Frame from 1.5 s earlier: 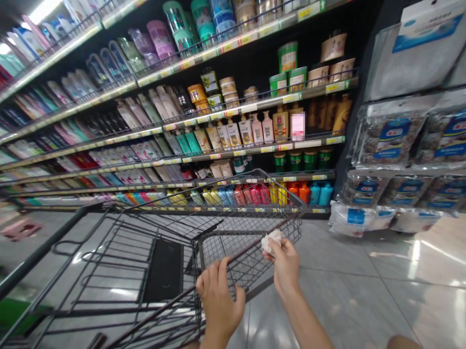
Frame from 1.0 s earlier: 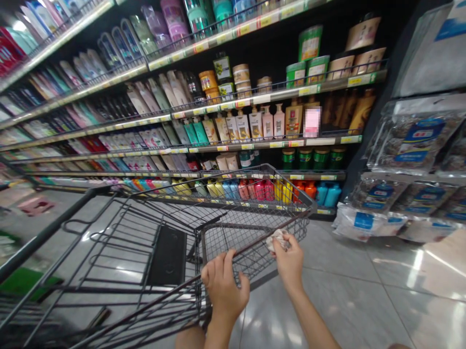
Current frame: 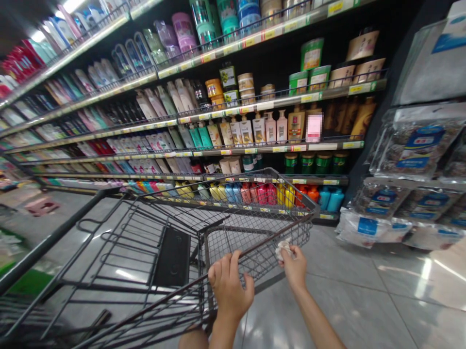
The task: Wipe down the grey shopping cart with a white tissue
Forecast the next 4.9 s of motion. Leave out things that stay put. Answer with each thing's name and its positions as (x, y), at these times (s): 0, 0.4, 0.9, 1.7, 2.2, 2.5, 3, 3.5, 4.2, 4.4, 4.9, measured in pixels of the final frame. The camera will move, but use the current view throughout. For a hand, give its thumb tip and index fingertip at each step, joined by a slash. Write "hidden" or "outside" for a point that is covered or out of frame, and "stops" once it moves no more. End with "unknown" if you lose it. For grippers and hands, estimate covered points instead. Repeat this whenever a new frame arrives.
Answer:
white tissue: (282, 250) (292, 251) (289, 239) (283, 245) (291, 254) (297, 229) (295, 231) (294, 237) (295, 233) (297, 233) (306, 224)
left hand: (240, 272)/(239, 253) (249, 265)/(250, 242) (268, 260)/(266, 238) (271, 257)/(267, 237) (270, 254)/(267, 236) (272, 248)/(270, 231) (272, 252)/(270, 232) (273, 252)/(271, 231) (272, 252)/(270, 231) stops
right hand: (280, 248)/(284, 250) (289, 250)/(292, 250) (288, 236)/(288, 238) (284, 249)/(282, 247) (291, 254)/(289, 251) (298, 233)/(296, 228) (295, 236)/(293, 232) (294, 241)/(293, 237) (295, 231)/(294, 233) (297, 230)/(295, 231) (306, 223)/(302, 226)

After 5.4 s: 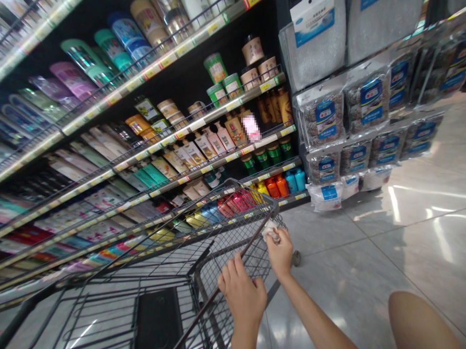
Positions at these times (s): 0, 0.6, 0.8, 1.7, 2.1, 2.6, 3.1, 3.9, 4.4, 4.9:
white tissue: (270, 230) (280, 247) (280, 245) (282, 222) (272, 220) (277, 240) (276, 227) (275, 224) (285, 222) (276, 225)
left hand: (248, 279)/(239, 255) (248, 278)/(239, 255) (248, 277)/(239, 255) (264, 245)/(256, 224) (267, 248)/(259, 225) (269, 250)/(259, 226) (271, 251)/(260, 226) (272, 247)/(262, 225) (273, 248)/(262, 224) (274, 242)/(264, 225)
right hand: (270, 234)/(270, 234) (278, 246)/(279, 247) (279, 243)/(278, 244) (282, 225)/(282, 218) (276, 226)/(271, 222) (276, 238)/(272, 235) (281, 232)/(277, 226) (279, 232)/(276, 229) (285, 226)/(284, 221) (278, 229)/(276, 226)

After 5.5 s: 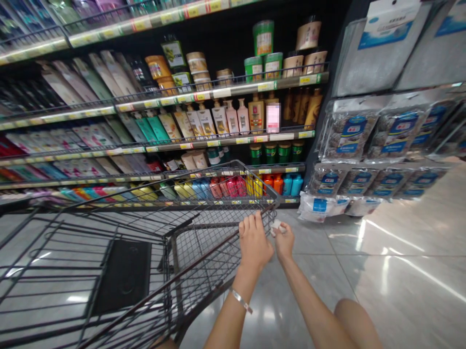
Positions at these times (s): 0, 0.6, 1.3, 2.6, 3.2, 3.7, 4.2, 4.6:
white tissue: (277, 227) (281, 211) (274, 221) (278, 222) (276, 225) (276, 227) (273, 233) (270, 238)
left hand: (263, 236)/(259, 212) (263, 236)/(259, 212) (264, 235)/(258, 214) (264, 239)/(258, 212) (266, 238)/(259, 213) (266, 238)/(259, 214) (264, 239)/(258, 213) (236, 253)/(236, 226)
right hand: (274, 225)/(276, 222) (279, 206)/(280, 204) (276, 224)/(274, 218) (276, 219)/(276, 215) (276, 224)/(275, 220) (276, 228)/(276, 224) unknown

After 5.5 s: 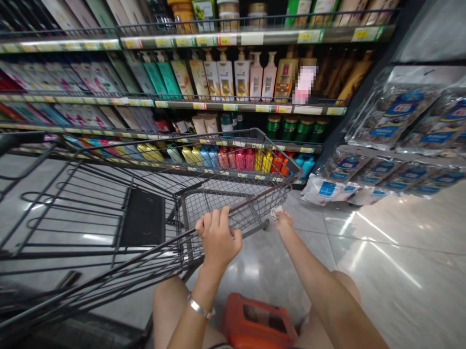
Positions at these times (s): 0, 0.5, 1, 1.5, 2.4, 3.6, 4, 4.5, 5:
white tissue: (276, 212) (278, 207) (277, 202) (273, 208) (270, 214) (272, 209) (268, 208) (265, 213) hidden
left hand: (230, 227)/(229, 208) (249, 218)/(249, 195) (249, 215)/(248, 197) (249, 213)/(247, 197) (248, 215)/(247, 198) (249, 216)/(247, 197) stops
right hand: (279, 203)/(278, 205) (276, 206)/(280, 203) (275, 203)/(279, 199) (271, 210)/(272, 207) (271, 211)/(273, 212) (272, 203)/(274, 201) (266, 207)/(267, 205) (263, 213)/(266, 212) unknown

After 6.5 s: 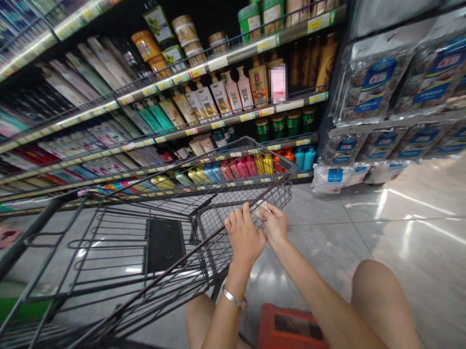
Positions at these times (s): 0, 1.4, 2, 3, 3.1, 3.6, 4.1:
white tissue: (262, 211) (271, 223) (270, 226) (266, 227) (265, 226) (274, 229) (269, 226)
left hand: (254, 229)/(247, 205) (254, 229)/(247, 205) (239, 231)/(232, 215) (240, 229)/(236, 213) (240, 229)/(237, 213) (240, 233)/(237, 211) (245, 232)/(239, 210)
right hand: (260, 209)/(262, 204) (271, 227)/(270, 223) (270, 224)/(270, 222) (265, 224)/(267, 222) (265, 224)/(268, 222) (276, 222)/(276, 223) (266, 224)/(269, 221)

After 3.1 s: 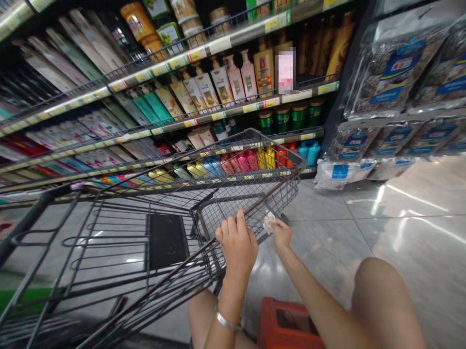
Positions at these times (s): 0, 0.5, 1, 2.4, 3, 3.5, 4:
white tissue: (269, 223) (277, 225) (272, 223) (264, 215) (272, 227) (266, 228) (261, 222)
left hand: (245, 228)/(242, 211) (246, 233)/(242, 209) (250, 231)/(244, 208) (255, 229)/(246, 205) (231, 236)/(229, 217) stops
right hand: (269, 221)/(271, 219) (279, 218)/(279, 219) (269, 220)/(272, 217) (265, 216)/(268, 213) (272, 227)/(275, 225) (263, 222)/(268, 222) (259, 218)/(263, 215)

